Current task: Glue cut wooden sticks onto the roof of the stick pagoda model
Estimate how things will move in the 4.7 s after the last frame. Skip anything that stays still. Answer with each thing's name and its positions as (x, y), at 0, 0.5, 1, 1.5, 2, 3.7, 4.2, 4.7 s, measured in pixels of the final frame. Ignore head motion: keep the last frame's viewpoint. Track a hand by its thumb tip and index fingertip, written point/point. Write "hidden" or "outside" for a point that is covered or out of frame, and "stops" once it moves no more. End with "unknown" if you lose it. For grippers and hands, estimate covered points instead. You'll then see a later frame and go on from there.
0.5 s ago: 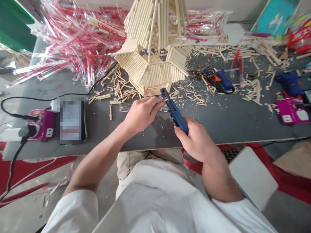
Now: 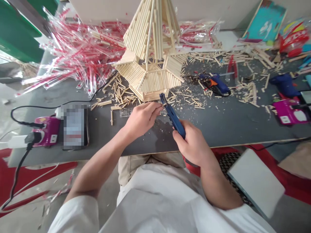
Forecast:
blue cutting pliers: (173, 116) (170, 113) (176, 125) (180, 121) (178, 126) stops
blue glue gun with orange trigger: (215, 83) (215, 83) (215, 83) (215, 83) (215, 83) outside outside outside
short wooden stick: (162, 106) (160, 106) (164, 119) (160, 120) (160, 118) (124, 57) hidden hidden
left hand: (160, 109)/(162, 108) (159, 108)/(161, 108) (164, 122)/(165, 129) (164, 125)/(161, 131) (166, 121)/(163, 121) (125, 64)/(123, 54) (138, 66)/(139, 68) (154, 50)/(156, 57)
right hand: (175, 130)/(173, 129) (176, 121)/(174, 134) (183, 127)/(186, 146) (191, 127)/(194, 140) (187, 123)/(189, 110) (168, 36)/(190, 26) (151, 59)/(169, 36) (152, 52)/(169, 40)

